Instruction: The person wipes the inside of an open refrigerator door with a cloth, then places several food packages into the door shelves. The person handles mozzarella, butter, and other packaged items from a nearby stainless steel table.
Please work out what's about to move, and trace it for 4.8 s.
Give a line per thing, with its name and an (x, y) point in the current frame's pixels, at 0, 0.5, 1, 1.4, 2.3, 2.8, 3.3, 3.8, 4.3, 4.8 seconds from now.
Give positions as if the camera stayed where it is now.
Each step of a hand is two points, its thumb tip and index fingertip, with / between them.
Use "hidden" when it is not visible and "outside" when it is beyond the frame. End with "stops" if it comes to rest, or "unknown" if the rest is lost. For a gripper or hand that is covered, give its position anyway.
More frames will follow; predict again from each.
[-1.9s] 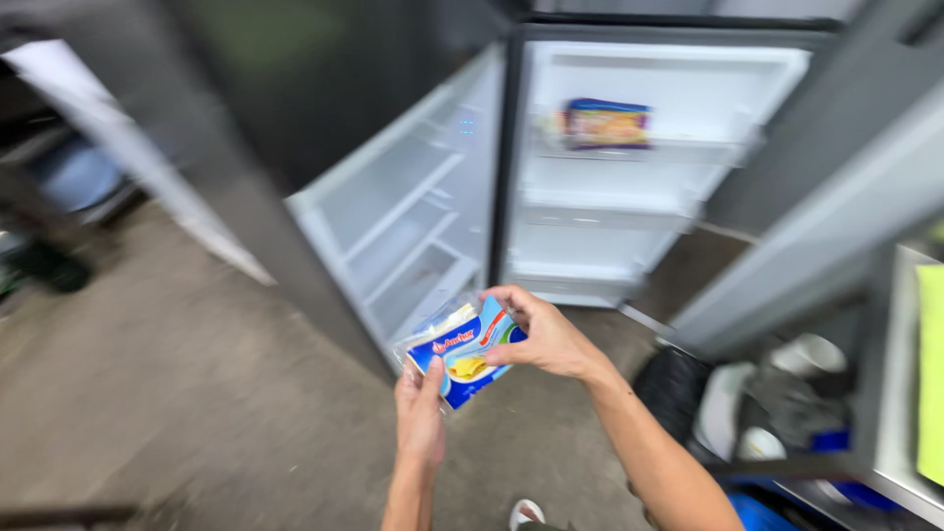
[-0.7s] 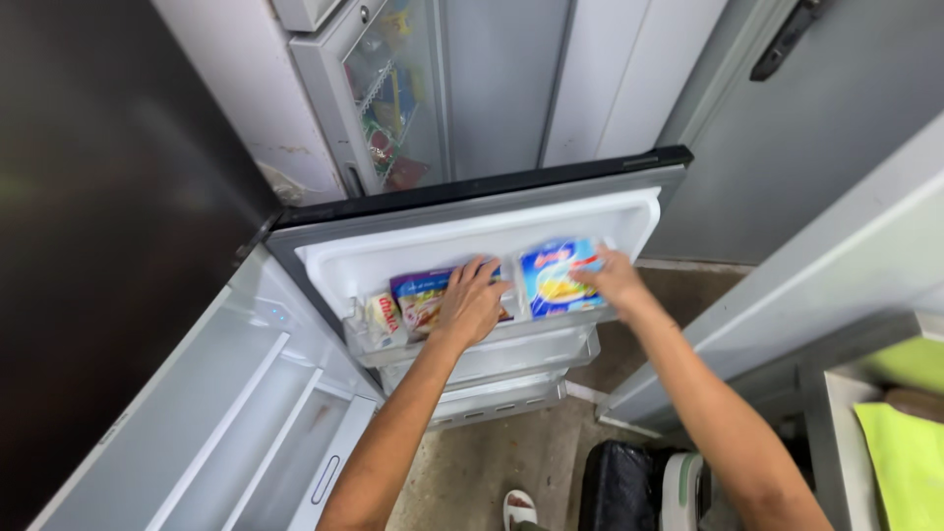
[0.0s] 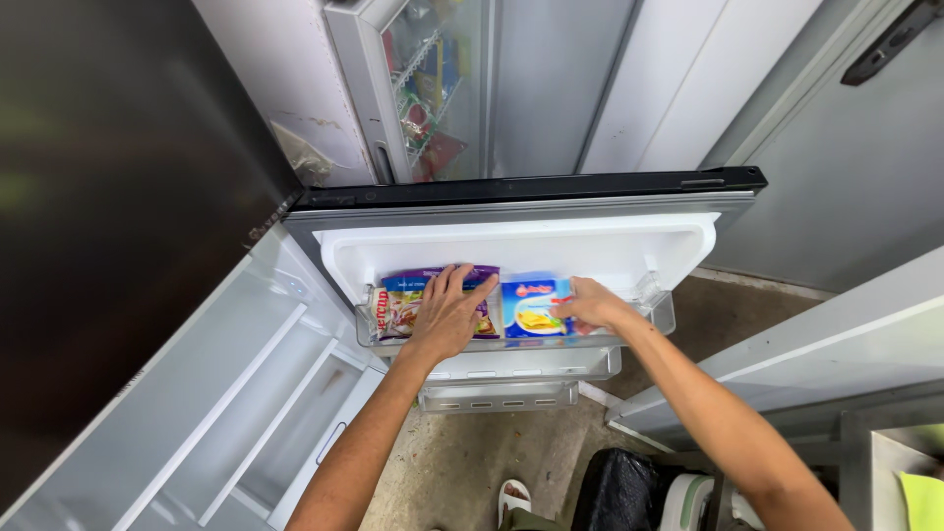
blue pack of cheese slices: (535, 310) (543, 318) (490, 355) stops
purple bag of shredded mozzarella: (440, 302) (366, 346) stops
left hand: (477, 313)/(492, 280) (452, 335)/(447, 303) (361, 517)/(342, 502) outside unknown
right hand: (551, 311)/(559, 301) (547, 323)/(558, 301) (218, 518)/(229, 487) outside unknown

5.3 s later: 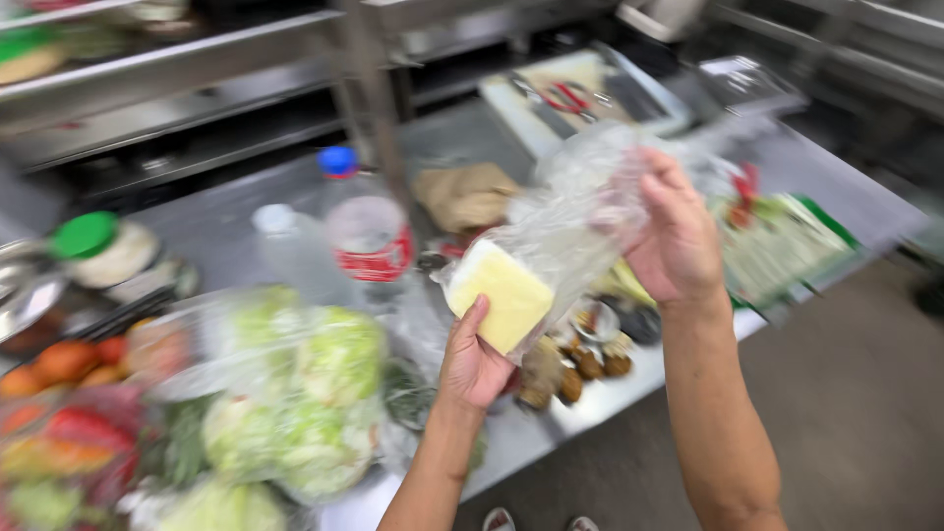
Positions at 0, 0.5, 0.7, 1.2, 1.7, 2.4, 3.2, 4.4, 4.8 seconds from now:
yellow cheese block in clear plastic: (500, 296) outside outside outside outside hidden hidden hidden hidden
left hand: (480, 298)/(495, 279) outside outside outside outside unknown
right hand: (655, 178)/(639, 149) outside outside outside unknown

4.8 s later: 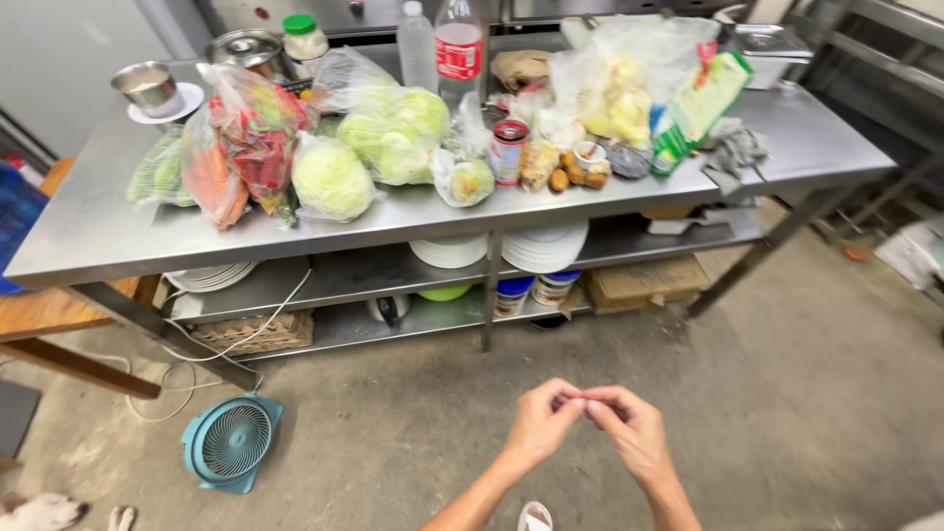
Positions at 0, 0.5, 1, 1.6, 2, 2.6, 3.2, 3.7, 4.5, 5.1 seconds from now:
round green fruit in clear plastic bag: (469, 181) (469, 181) (466, 154) (466, 169) (464, 151) (476, 151) (469, 133) (475, 140) (468, 153) (442, 170)
left hand: (581, 399)/(581, 396) (488, 303)/(490, 299) (457, 172)/(458, 160) (452, 186)/(451, 184) (437, 169)/(443, 164) (439, 160)/(441, 164) (393, 164)/(401, 159) (391, 165)/(388, 163) (444, 153)/(456, 157) (466, 174)/(486, 173)
right hand: (593, 404)/(587, 394) (514, 271)/(511, 263) (483, 159)/(499, 165) (474, 169)/(485, 169) (486, 170)/(489, 165) (501, 162)/(492, 166) (488, 155)/(499, 148) (490, 156)/(508, 149) (462, 161)/(487, 137) (441, 165)/(443, 145)

